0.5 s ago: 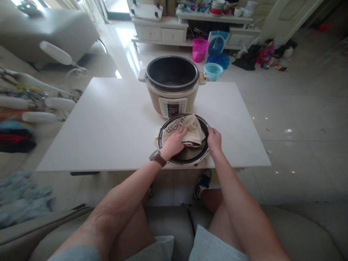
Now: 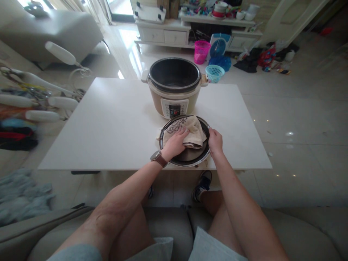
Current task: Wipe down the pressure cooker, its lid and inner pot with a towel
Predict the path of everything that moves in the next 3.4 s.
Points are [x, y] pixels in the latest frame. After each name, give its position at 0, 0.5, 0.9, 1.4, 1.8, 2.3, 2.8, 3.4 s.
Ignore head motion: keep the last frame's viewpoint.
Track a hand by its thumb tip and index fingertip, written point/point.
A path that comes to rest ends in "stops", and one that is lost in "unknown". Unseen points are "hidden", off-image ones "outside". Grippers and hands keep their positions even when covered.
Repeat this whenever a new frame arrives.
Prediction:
beige patterned towel: [188, 131] [187, 131] [188, 130] [190, 149] [176, 115] [184, 132] [191, 135] [184, 121]
left hand: [184, 145]/[189, 131] [180, 143]/[189, 130] [184, 139]/[192, 131] [184, 156]/[186, 156] [170, 128]/[172, 126] [182, 142]/[187, 132] [193, 143]/[198, 140] [180, 134]/[182, 123]

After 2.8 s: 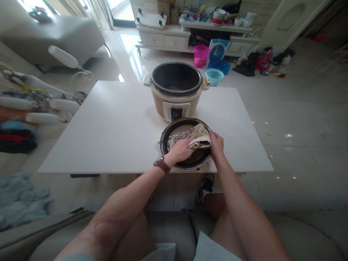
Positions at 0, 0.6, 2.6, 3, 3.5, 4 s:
beige patterned towel: [192, 138] [185, 123] hidden [250, 117] [211, 119] [194, 131]
left hand: [195, 146]/[199, 143] [182, 136]/[183, 126] [169, 124]/[170, 124] [165, 135]/[165, 137] [170, 132]/[170, 132] [171, 127]/[171, 134]

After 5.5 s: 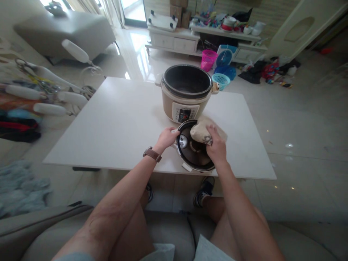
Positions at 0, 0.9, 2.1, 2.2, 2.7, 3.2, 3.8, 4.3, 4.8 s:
beige patterned towel: [206, 131] [238, 123] [232, 119] [212, 124] [202, 148] [209, 138] [204, 131] [218, 127] [197, 134]
right hand: [209, 142]/[207, 126] [225, 131]/[223, 132] [225, 137]/[222, 131] [218, 141]/[211, 131] [201, 154]/[197, 151] [218, 133]/[213, 130] [202, 143]/[199, 133] [222, 132]/[221, 126] [198, 144]/[194, 135]

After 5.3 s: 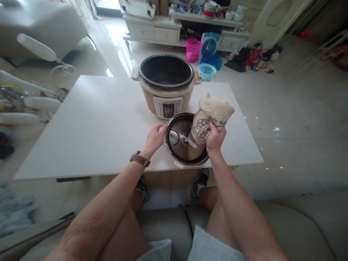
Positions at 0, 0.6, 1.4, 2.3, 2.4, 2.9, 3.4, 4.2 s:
beige patterned towel: [210, 119] [180, 131] [209, 115] [227, 119] [223, 116] [183, 137] [205, 113] [192, 131]
right hand: [210, 122]/[208, 118] [181, 140]/[177, 135] [205, 127]/[204, 124] [221, 120]/[221, 116] [214, 120]/[217, 115] [184, 141]/[182, 138] [199, 128]/[198, 121] [192, 137]/[191, 137]

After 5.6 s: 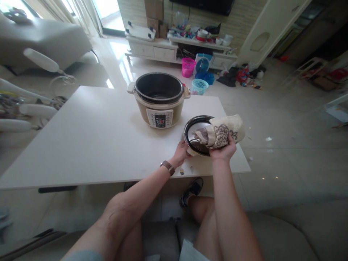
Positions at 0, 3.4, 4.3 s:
beige patterned towel: [222, 132] [200, 142] [209, 158]
round pressure cooker lid: [201, 136] [214, 131] [214, 131]
black inner pot: [159, 87] [92, 160] [143, 160]
left hand: [190, 142]/[187, 142] [44, 101]/[39, 98] [118, 144]/[114, 155]
right hand: [228, 134]/[225, 127] [206, 141]/[205, 138] [219, 157]/[219, 152]

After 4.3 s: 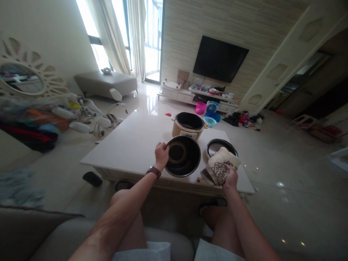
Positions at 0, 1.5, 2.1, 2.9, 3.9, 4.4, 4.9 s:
beige patterned towel: [221, 166] [196, 150] [184, 147] [185, 156] [186, 158] [187, 160] [182, 162]
black inner pot: [183, 156] [184, 153] [186, 152] [189, 155] [191, 156] [186, 153] [185, 154]
left hand: [167, 146]/[166, 151] [171, 146]/[170, 149] [171, 145]/[171, 149] [175, 146]/[174, 150] [176, 148]/[177, 152] [170, 149]/[170, 151] [169, 149]/[170, 147]
right hand: [228, 165]/[228, 163] [200, 147]/[199, 147] [187, 157]/[186, 147] [187, 164]/[180, 162] unknown

